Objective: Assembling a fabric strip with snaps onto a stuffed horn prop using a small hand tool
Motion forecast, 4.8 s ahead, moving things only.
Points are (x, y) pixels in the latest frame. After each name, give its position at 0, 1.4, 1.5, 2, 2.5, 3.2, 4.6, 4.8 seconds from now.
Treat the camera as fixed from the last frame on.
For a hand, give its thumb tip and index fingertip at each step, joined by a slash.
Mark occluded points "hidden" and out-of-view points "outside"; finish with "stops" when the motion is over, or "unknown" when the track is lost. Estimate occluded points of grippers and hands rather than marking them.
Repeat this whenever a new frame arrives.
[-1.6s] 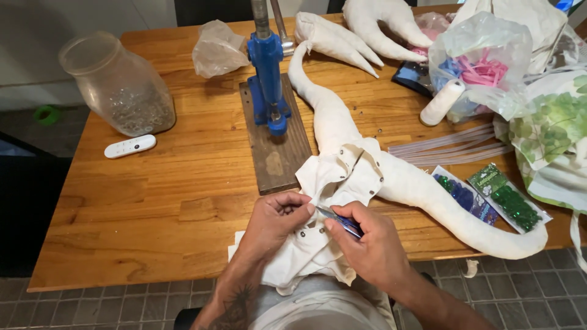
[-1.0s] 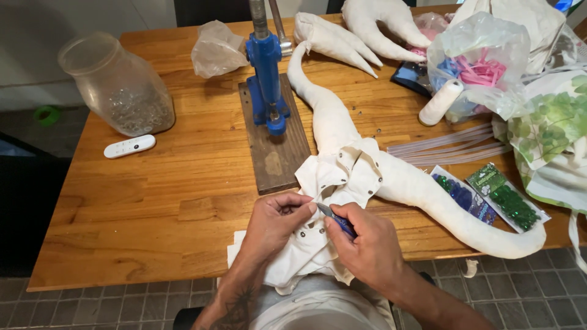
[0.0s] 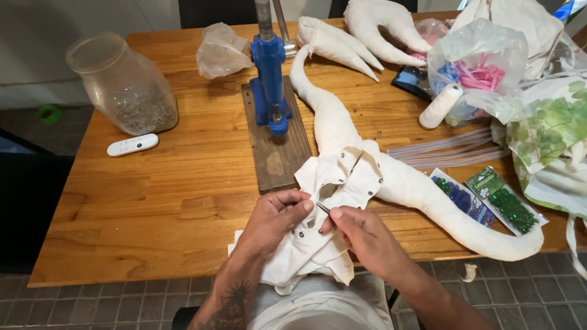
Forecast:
blue thread snips: (327, 210) (326, 208) (326, 208) (338, 222) (335, 217) (336, 215) (326, 203) (330, 203)
right hand: (334, 211)/(325, 234) (334, 210)/(333, 231) (334, 210)/(333, 231) (332, 224)/(336, 231) (329, 223)/(339, 222) (329, 218)/(336, 226) (326, 210)/(333, 207) (328, 209)/(335, 204)

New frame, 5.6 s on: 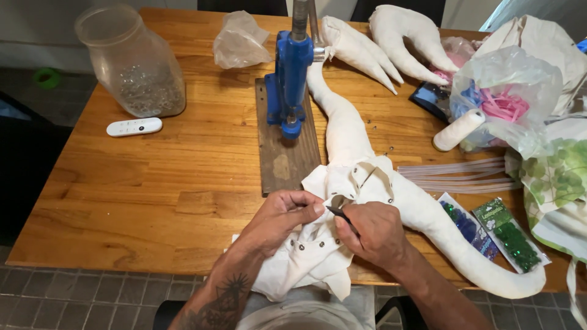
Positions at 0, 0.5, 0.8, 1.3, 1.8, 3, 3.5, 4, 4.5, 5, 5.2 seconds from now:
white fabric garment with metal eyelets: (314, 235) (315, 235) (313, 239) (308, 245) (309, 245) (324, 228) (325, 227) (318, 233) (302, 245) stops
blue thread snips: (339, 215) (348, 211) (338, 203) (326, 195) (327, 198) (399, 140) (403, 140) (407, 140) (412, 140) stops
left hand: (326, 210)/(327, 208) (317, 205)/(320, 204) (314, 201)/(314, 202) (313, 199)/(311, 203) (316, 201)/(313, 203) (305, 208)/(307, 206) (307, 205)/(308, 206) (309, 208)/(307, 206) (301, 198)/(300, 195) (298, 190)/(296, 183) (300, 186)/(298, 179)
right hand: (337, 220)/(343, 218) (349, 217)/(342, 195) (344, 206)/(341, 192) (339, 183)/(336, 189) (333, 191)/(335, 191) (404, 142)/(411, 140) (384, 153)/(386, 153) (364, 148)/(362, 144) (301, 191)/(304, 184) (302, 187)/(302, 179) (303, 198)/(303, 179)

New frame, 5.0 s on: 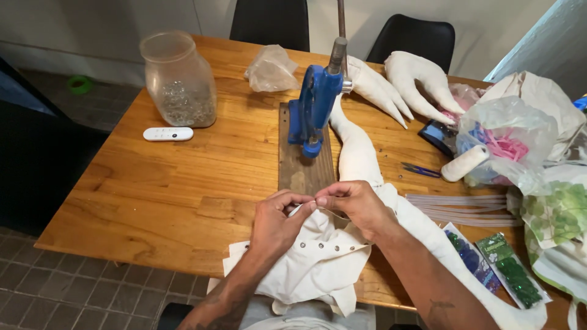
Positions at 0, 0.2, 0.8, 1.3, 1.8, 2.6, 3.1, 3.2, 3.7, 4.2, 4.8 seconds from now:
white fabric garment with metal eyelets: (312, 257) (314, 255) (312, 254) (312, 254) (313, 254) (313, 256) (314, 257) (314, 258) (311, 237) (308, 224) (313, 215)
left hand: (315, 205)/(313, 198) (316, 202)/(314, 195) (320, 207)/(319, 201) (319, 206)/(319, 198) (323, 206)/(321, 200) (328, 204)/(327, 204) (323, 202)/(325, 202) (326, 203)/(329, 205) (315, 160)/(316, 163) (311, 138)/(309, 137) (313, 140)/(314, 133)
right hand: (317, 203)/(317, 196) (317, 213)/(318, 196) (322, 202)/(319, 199) (320, 204)/(321, 209) (324, 198)/(324, 202) (329, 194)/(330, 204) (328, 194)/(329, 202) (326, 192)/(330, 198) (321, 163)/(321, 166) (317, 133)/(320, 137) (310, 135)/(314, 129)

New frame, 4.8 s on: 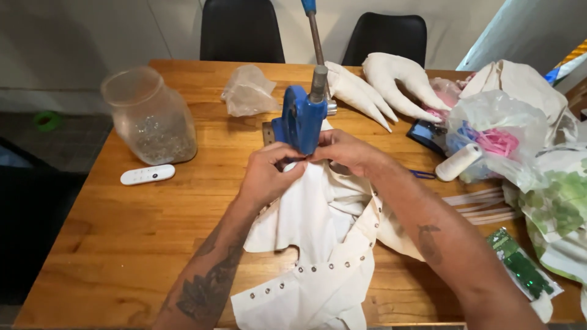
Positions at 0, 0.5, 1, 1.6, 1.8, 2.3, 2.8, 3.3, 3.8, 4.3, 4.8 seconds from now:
white fabric garment with metal eyelets: (316, 243) (310, 244) (313, 247) (313, 250) (314, 250) (310, 250) (317, 238) (316, 240) (324, 269) (339, 272) (341, 272)
blue hand press on wooden base: (301, 124) (298, 125) (291, 128) (291, 146) (289, 148) (305, 162) (304, 128) stops
left hand: (305, 163)/(305, 156) (304, 164)/(304, 158) (306, 164)/(300, 145) (284, 153)/(288, 157) (298, 163)/(300, 156) (281, 171)/(282, 172) (274, 163)/(285, 171) (276, 176)/(274, 169) (283, 213)/(286, 209) (283, 245)/(280, 249) (293, 256)/(288, 257)

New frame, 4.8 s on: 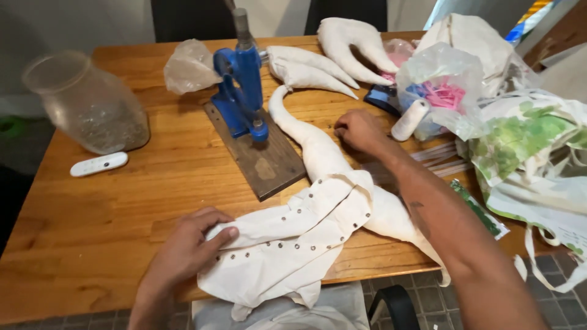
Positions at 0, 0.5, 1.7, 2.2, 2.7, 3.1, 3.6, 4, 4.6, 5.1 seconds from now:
white fabric garment with metal eyelets: (289, 240) (286, 245) (288, 245) (285, 247) (284, 246) (292, 244) (296, 252) (292, 253) (285, 259) (281, 256)
blue thread snips: (372, 137) (372, 137) hidden (308, 171) (353, 236) (412, 208) (350, 241) (334, 214) (322, 226) (330, 211)
left hand: (237, 229)/(236, 232) (269, 230)/(264, 223) (270, 245)/(270, 242) (259, 235)/(260, 237) (274, 262)/(271, 263) (268, 241)/(265, 237) (285, 244)/(285, 236) (294, 253)/(287, 248) (287, 252)/(285, 248) (278, 242)/(274, 237)
right hand: (338, 130)/(337, 128) (292, 168)/(292, 164) (364, 132)/(365, 126) (299, 189)/(300, 177) (349, 233)/(338, 237) (377, 202)/(380, 194) (349, 239)/(337, 230) (337, 218)/(327, 210) (322, 237)/(318, 225) (318, 224)/(317, 212)

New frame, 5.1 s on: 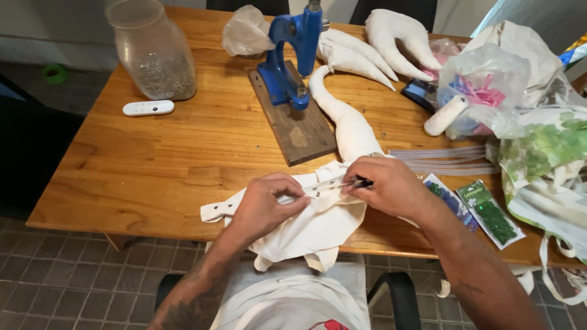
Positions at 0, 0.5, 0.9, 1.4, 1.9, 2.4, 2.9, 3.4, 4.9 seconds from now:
blue thread snips: (360, 182) (365, 179) (363, 160) (373, 159) (382, 161) (385, 160) (361, 179) (349, 175) (379, 176)
left hand: (308, 201)/(304, 197) (299, 200)/(294, 195) (294, 193)/(291, 189) (290, 195)/(286, 191) (291, 193)/(288, 190) (293, 193)/(288, 191) (294, 201)/(289, 197) (291, 204)/(286, 199) (320, 192)/(319, 190)
right hand: (346, 193)/(347, 182) (360, 188)/(356, 178) (356, 170)/(356, 163) (366, 167)/(364, 159) (371, 170)/(373, 162) (365, 171)/(375, 166) (356, 184)/(350, 166) (339, 188)/(337, 179) (366, 186)/(368, 173)

